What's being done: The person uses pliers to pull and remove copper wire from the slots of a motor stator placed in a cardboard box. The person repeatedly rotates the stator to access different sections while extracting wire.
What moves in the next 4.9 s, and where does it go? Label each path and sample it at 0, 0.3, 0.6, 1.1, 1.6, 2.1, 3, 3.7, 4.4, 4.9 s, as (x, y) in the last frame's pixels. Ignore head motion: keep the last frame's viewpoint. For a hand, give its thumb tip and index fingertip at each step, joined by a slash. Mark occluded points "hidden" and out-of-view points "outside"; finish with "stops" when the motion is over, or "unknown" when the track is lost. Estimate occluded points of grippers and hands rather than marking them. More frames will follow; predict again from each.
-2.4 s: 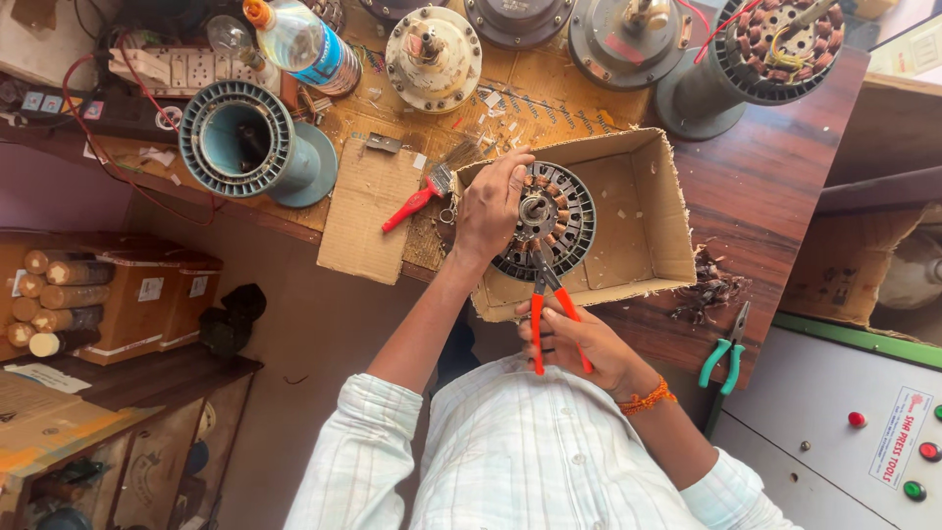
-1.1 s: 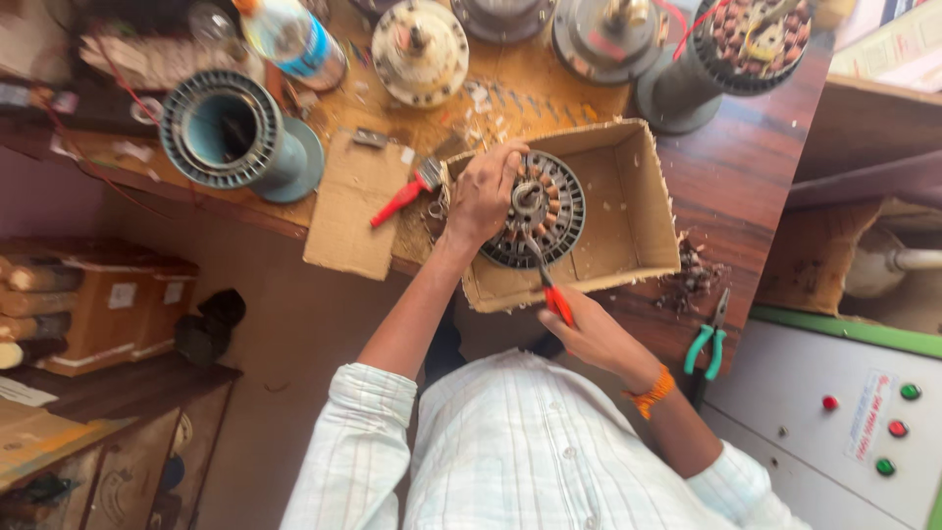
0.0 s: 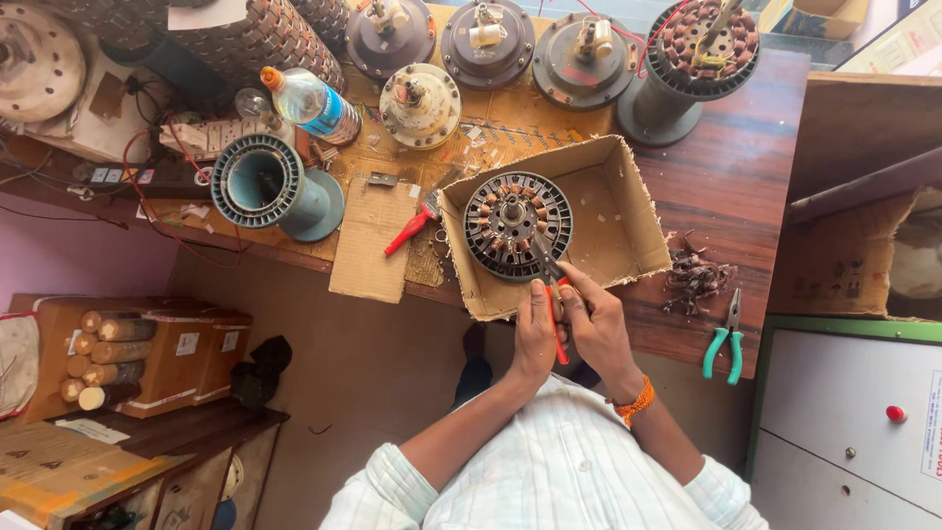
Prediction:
red-handled cutting pliers: (555, 287) (548, 278) (538, 291) (534, 285) (533, 281) (528, 268) (527, 283) (525, 293) (535, 289) (554, 293)
left hand: (536, 283)/(562, 307) (529, 281)/(527, 320) (479, 238)/(475, 248) (518, 177)/(533, 183) (518, 170)/(522, 131) (473, 142)/(474, 122) (528, 359)/(525, 361) (437, 269)/(449, 267) (479, 187)/(481, 175) (478, 193)/(480, 182)
right hand: (566, 288)/(560, 262) (575, 291)/(570, 270) (567, 300)/(561, 281) (561, 288)/(558, 269) (561, 285)/(566, 273) (560, 267)/(556, 265) (539, 297)/(519, 296) (525, 311)/(509, 314) (530, 313)/(518, 311) (553, 319)/(545, 305)

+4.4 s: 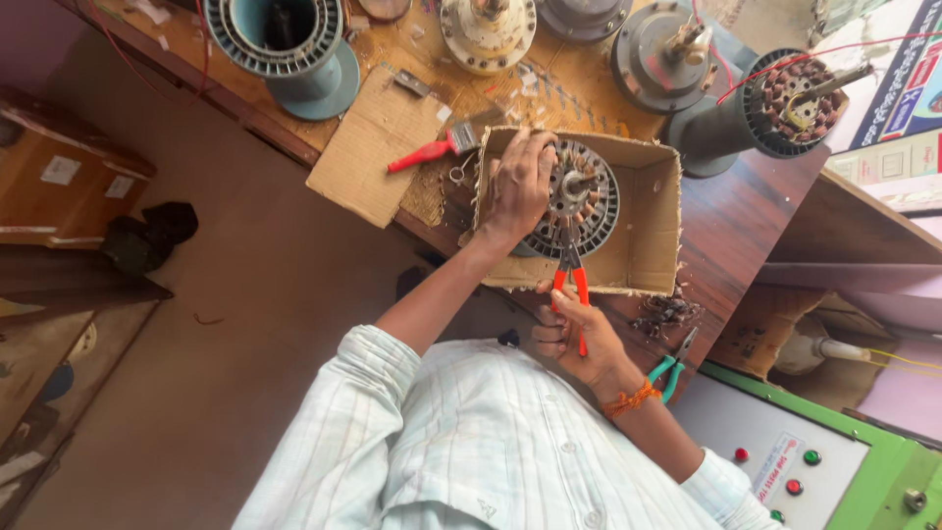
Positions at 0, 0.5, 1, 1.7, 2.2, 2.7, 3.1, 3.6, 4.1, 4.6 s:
red-handled cutting pliers: (571, 274) (576, 282) (618, 308) (629, 305) (582, 277) (557, 277) (558, 269) (550, 265) (551, 266) (551, 256)
motor stator with copper windings: (571, 188) (567, 198) (569, 197) (589, 206) (593, 203) (593, 203) (571, 196) (563, 190) (566, 195) (559, 193)
left hand: (551, 148)/(551, 136) (550, 155)/(551, 144) (571, 183)/(572, 163) (615, 203)/(613, 181) (550, 271)/(568, 298) (537, 196)/(529, 202) (598, 129)/(597, 147) (599, 138)/(606, 159) (605, 140)/(621, 138) (600, 137)/(607, 153)
right hand: (559, 295)/(543, 289) (567, 307)/(562, 290) (605, 318)/(593, 304) (645, 316)/(632, 290) (608, 288)/(606, 264) (581, 303)/(570, 287) (577, 296)/(567, 283) (573, 291)/(555, 281) (571, 293)/(555, 284) (572, 280)/(554, 272)

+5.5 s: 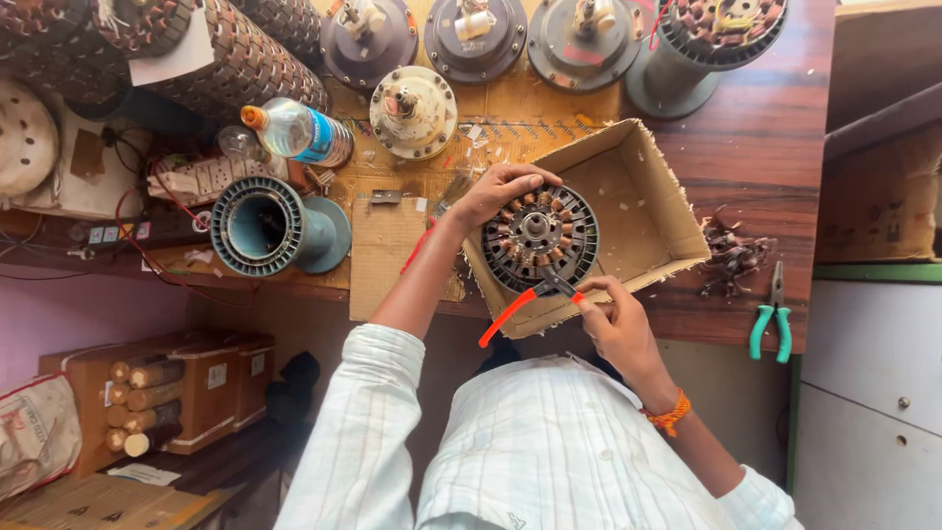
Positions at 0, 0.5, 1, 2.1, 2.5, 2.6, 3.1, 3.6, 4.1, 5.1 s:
red-handled cutting pliers: (553, 293) (557, 298) (555, 307) (574, 314) (577, 313) (591, 317) (615, 328) (602, 295) (588, 301) (548, 297)
motor stator with copper windings: (536, 230) (541, 223) (541, 223) (541, 223) (520, 232) (522, 227) (523, 230) (523, 251) (523, 251) (527, 230)
left hand: (541, 182)/(557, 185) (479, 186)/(493, 199) (542, 366)/(538, 376) (511, 355)/(513, 345) (506, 274)/(489, 252) (523, 251)/(499, 232) (531, 242)/(515, 220) (570, 325)/(602, 345) (547, 318)/(539, 357) (519, 183)/(520, 182)
right hand: (584, 305)/(580, 293) (601, 303)/(578, 291) (573, 320)/(563, 298) (565, 333)/(569, 347) (583, 329)/(583, 318) (595, 331)/(593, 320) (629, 341)/(621, 335) (615, 308)/(605, 288) (624, 314)/(611, 283) (586, 308)/(570, 289)

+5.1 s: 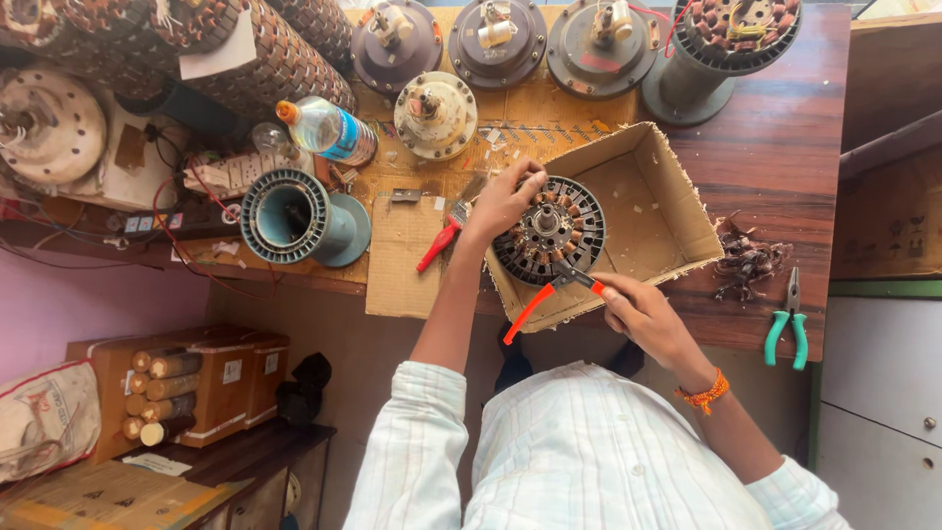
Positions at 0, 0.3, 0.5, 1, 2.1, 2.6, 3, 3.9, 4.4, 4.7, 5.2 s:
red-handled cutting pliers: (568, 284) (571, 285) (567, 286) (576, 280) (562, 297) (567, 295) (585, 290) (596, 279) (588, 279) (590, 286) (578, 282)
left hand: (539, 175)/(540, 175) (537, 175)/(541, 145) (539, 173)/(540, 133) (506, 164)/(501, 141) (580, 359)/(562, 366) (546, 345)/(552, 328) (551, 339)/(547, 326) (545, 285)/(532, 303) (532, 175)/(538, 156) (554, 176)/(562, 149) (539, 159)/(529, 129)
right hand: (607, 294)/(590, 277) (608, 293)/(610, 255) (601, 290)/(602, 270) (613, 280)/(592, 272) (576, 296)/(544, 322) (566, 320)/(557, 320) (593, 298)/(589, 281) (642, 293)/(626, 268) (627, 283)/(607, 261) (631, 293)/(626, 256) (620, 289)/(601, 279)

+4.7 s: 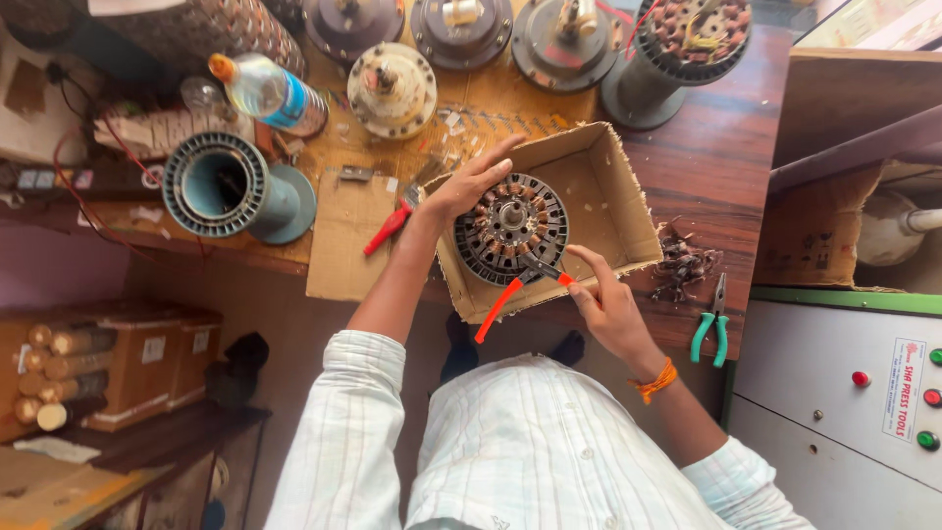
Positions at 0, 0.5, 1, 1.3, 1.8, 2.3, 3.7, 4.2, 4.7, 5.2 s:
red-handled cutting pliers: (536, 278) (525, 274) (527, 270) (531, 282) (524, 287) (538, 283) (573, 282) (564, 266) (553, 270) (552, 270)
motor stator with copper windings: (511, 219) (505, 212) (497, 207) (497, 207) (497, 207) (497, 207) (480, 215) (490, 222) stops
left hand: (510, 165)/(520, 139) (496, 146)/(488, 114) (464, 295)/(467, 310) (528, 337)/(527, 353) (525, 364)/(519, 357) (477, 352)/(476, 333) (501, 211)/(494, 194) (512, 281)/(549, 302) (529, 272)/(564, 286) (519, 272)/(521, 291)
right hand: (574, 288)/(573, 251) (565, 282)/(548, 272) (572, 280)/(546, 264) (546, 286)/(535, 270) (528, 302)/(510, 314) (531, 311)/(525, 307) (585, 294)/(580, 274) (586, 275)/(575, 253) (568, 279)/(556, 253) (587, 281)/(578, 259)

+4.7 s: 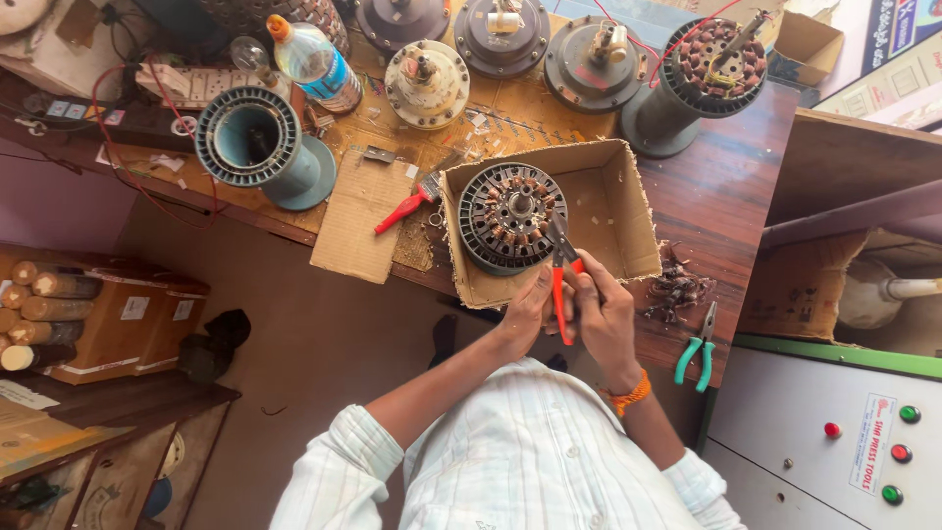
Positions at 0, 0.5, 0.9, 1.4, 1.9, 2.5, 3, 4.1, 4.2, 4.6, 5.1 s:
red-handled cutting pliers: (565, 266) (562, 268) (551, 273) (544, 265) (533, 260) (525, 269) (520, 278) (522, 292) (522, 292) (528, 293) (538, 296)
motor stator with copper windings: (517, 208) (517, 208) (517, 208) (517, 205) (507, 197) (498, 215) stops
left hand: (541, 266)/(571, 286) (531, 265)/(529, 286) (473, 158)/(469, 160) (500, 167)/(510, 159) (498, 161)/(500, 117) (461, 148)/(470, 150) (514, 344)/(505, 356) (469, 268)/(470, 250) (463, 245)/(453, 215) (470, 198)/(466, 177) (469, 200)/(464, 178)
right hand: (580, 275)/(571, 250) (594, 283)/(587, 262) (585, 283)/(575, 267) (577, 270)/(570, 254) (566, 269)/(559, 264) (560, 274)/(547, 276) (549, 280)/(533, 278) (518, 310)/(513, 326) (519, 310)/(514, 326) (521, 320)/(523, 330) (533, 318)/(531, 312)

